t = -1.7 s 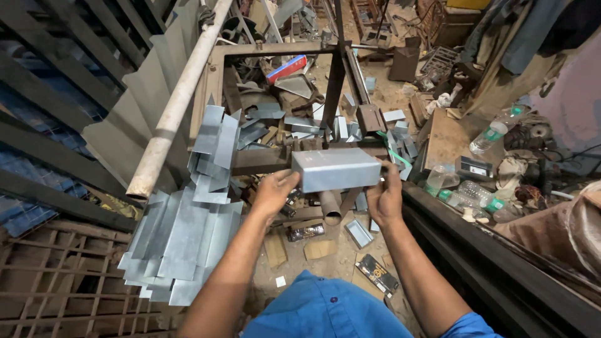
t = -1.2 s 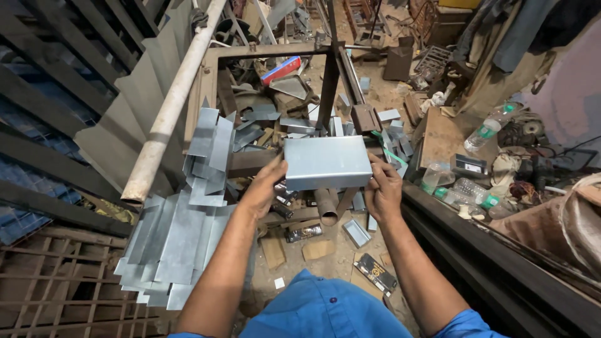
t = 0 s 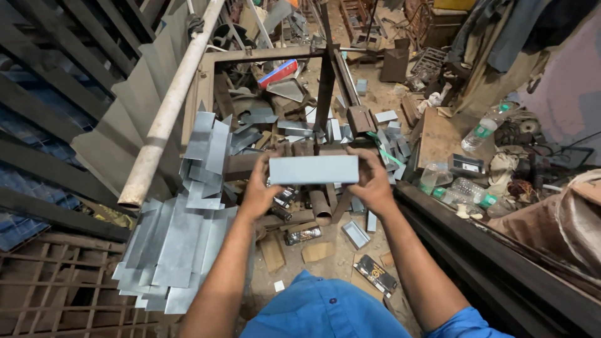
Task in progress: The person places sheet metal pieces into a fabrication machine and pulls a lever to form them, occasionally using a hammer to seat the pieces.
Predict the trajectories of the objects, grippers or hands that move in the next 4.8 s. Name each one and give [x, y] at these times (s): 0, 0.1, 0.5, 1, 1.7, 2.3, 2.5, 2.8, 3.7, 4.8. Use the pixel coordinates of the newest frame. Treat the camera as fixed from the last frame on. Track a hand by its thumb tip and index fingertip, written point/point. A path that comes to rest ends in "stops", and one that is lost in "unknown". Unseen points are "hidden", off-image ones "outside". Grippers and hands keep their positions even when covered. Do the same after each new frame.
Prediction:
folded sheet metal channel: [314, 170] [308, 173] [311, 173] [363, 236] [424, 268] hidden hidden hidden hidden hidden
left hand: [283, 189]/[276, 153] [283, 194]/[275, 166] [279, 192]/[276, 163] [331, 204]/[330, 212] [333, 192]/[338, 204] [333, 197]/[337, 209] [331, 199]/[335, 211] [327, 199]/[332, 211] [209, 172]/[195, 163] [185, 165]/[175, 166]
right hand: [348, 186]/[351, 151] [346, 191]/[345, 161] [346, 191]/[346, 160] [371, 251]/[383, 237] [413, 256]/[416, 250] [388, 246]/[388, 228] [381, 254]/[382, 238] [374, 201]/[376, 183] [291, 205]/[292, 194] [298, 201]/[299, 194]

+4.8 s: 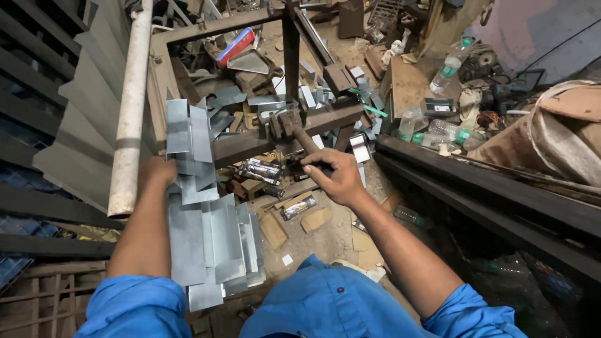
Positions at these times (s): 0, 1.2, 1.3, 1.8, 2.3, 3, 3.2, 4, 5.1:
flanged sheet metal piece: [178, 127] [179, 125] [179, 125] [183, 126] [183, 128] [183, 133] [185, 133] [173, 123] [234, 166]
left hand: [172, 161]/[162, 164] [166, 157]/[166, 161] [165, 157]/[165, 161] [163, 161]/[163, 163] [163, 163]/[163, 164] [166, 166]/[164, 169] [169, 169]/[170, 171] [137, 143]/[137, 143] [225, 205]/[229, 197]
right hand: [308, 169]/[307, 162] [306, 168]/[306, 163] [306, 168]/[305, 163] [306, 168]/[306, 163] [300, 169]/[301, 159] [203, 187]/[223, 164] [206, 184]/[224, 171] [214, 181]/[217, 170] [279, 168]/[259, 172]

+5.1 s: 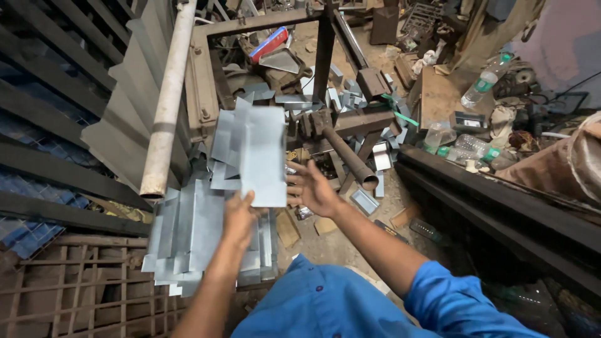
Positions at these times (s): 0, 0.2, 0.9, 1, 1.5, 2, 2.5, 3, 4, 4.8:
flanged sheet metal piece: [263, 156] [293, 178] [317, 194] [316, 199] [317, 196] [327, 191] [331, 180] [331, 178] [331, 176] [328, 164]
rusty pipe lever of the machine: [348, 156] [348, 156] [348, 156] [348, 156] [349, 141] [331, 58] [318, 32] [318, 28] [317, 25] [320, 29]
left hand: [252, 192]/[256, 185] [286, 214]/[289, 207] [295, 191]/[306, 197] [293, 197]/[303, 204] [297, 192]/[305, 202] [308, 188]/[310, 193] [311, 178]/[312, 182] [314, 178]/[313, 181] [315, 176]/[317, 180] [312, 168]/[313, 167]
right hand: [309, 162]/[288, 164] [309, 182]/[304, 171] [334, 206]/[333, 186] [338, 206]/[348, 174] [352, 162]/[342, 138] [325, 22]/outside [319, 64]/[314, 9] [318, 63]/[316, 10] [315, 60]/[314, 6] [319, 58]/[319, 6]

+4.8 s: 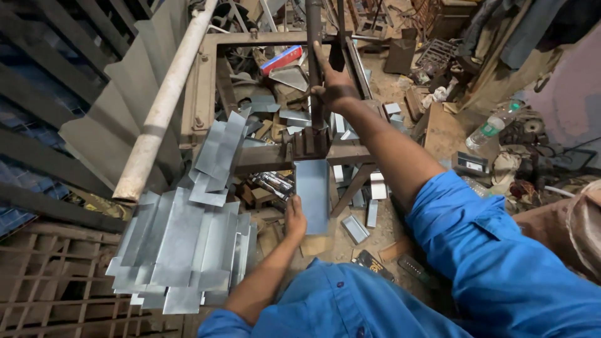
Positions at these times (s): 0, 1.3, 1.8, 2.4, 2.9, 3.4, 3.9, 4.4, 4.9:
flanged sheet metal piece: [313, 196] [314, 188] [311, 189] [311, 192] [311, 194] [310, 198] [314, 238] stops
rusty pipe lever of the machine: [316, 66] [325, 76] [324, 72] [324, 73] [323, 74] [323, 87] [324, 88] [321, 104] [332, 138]
left hand: [296, 198]/[298, 196] [304, 175]/[293, 176] [297, 176]/[296, 180] [298, 176]/[296, 181] [298, 176]/[297, 184] [301, 176]/[295, 181] [295, 152]/[290, 147] [337, 35]/[337, 39] [340, 124]/[346, 109]
right hand: [314, 91]/[319, 42] [320, 89]/[331, 63] [316, 69]/[338, 5] [316, 71]/[339, 6] [319, 78]/[333, 38] [321, 74]/[331, 71] [322, 51]/[322, 45] [335, 47]/[321, 57] [330, 119]/[323, 121]

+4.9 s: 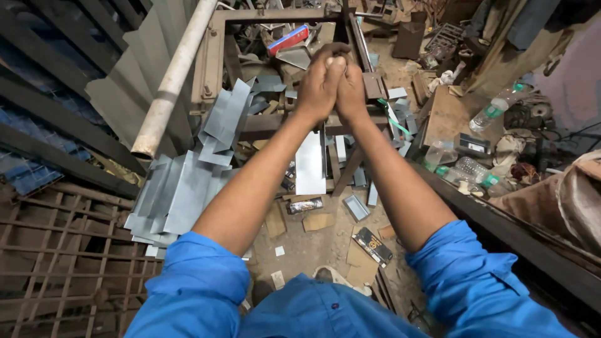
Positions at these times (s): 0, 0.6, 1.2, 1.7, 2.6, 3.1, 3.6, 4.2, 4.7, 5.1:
rusty pipe lever of the machine: [334, 84] [337, 119] [334, 117] [320, 119] [322, 107] [344, 108] [336, 111] [340, 115] [344, 96] [337, 107]
left hand: [339, 58]/[345, 48] [340, 117]/[347, 101] [339, 116]/[341, 97] [295, 144]/[286, 154] [312, 79]/[319, 73] [348, 94]/[358, 96] [348, 99]/[355, 107] [346, 104]/[351, 114] [343, 99]/[348, 74] [341, 97]/[348, 83]
right hand: [332, 61]/[326, 65] [332, 116]/[330, 116] [328, 113]/[326, 112] [316, 112]/[321, 123] [327, 95]/[324, 111] [344, 120]/[342, 121] [322, 136]/[325, 134] [320, 133]/[330, 130] [363, 88]/[344, 91] [352, 100]/[329, 94]

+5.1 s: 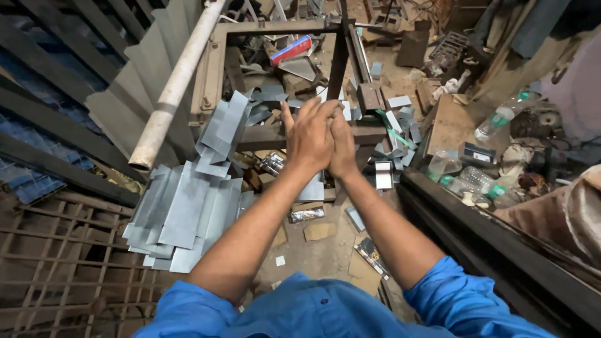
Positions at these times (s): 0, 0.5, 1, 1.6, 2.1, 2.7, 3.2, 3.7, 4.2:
flanged sheet metal piece: [313, 188] [313, 188] [313, 188] [308, 174] [310, 170] [310, 167] [310, 166] [311, 164] [308, 168]
rusty pipe lever of the machine: [327, 127] [321, 132] [329, 125] [318, 112] [322, 77] [323, 82] [323, 81] [324, 79] [324, 67]
left hand: [331, 117]/[338, 102] [332, 113]/[337, 99] [330, 117]/[344, 113] [346, 65]/[346, 71] [339, 25]/[339, 19] [339, 28]/[346, 19] [342, 23]/[340, 15] [345, 18]/[342, 18] outside
right hand: [340, 120]/[319, 113] [335, 126]/[319, 118] [333, 138]/[336, 127] [314, 180]/[315, 177] [315, 174]/[314, 175] [318, 170]/[317, 175] [318, 168]/[318, 175] [320, 166]/[318, 175] [319, 174]/[317, 181]

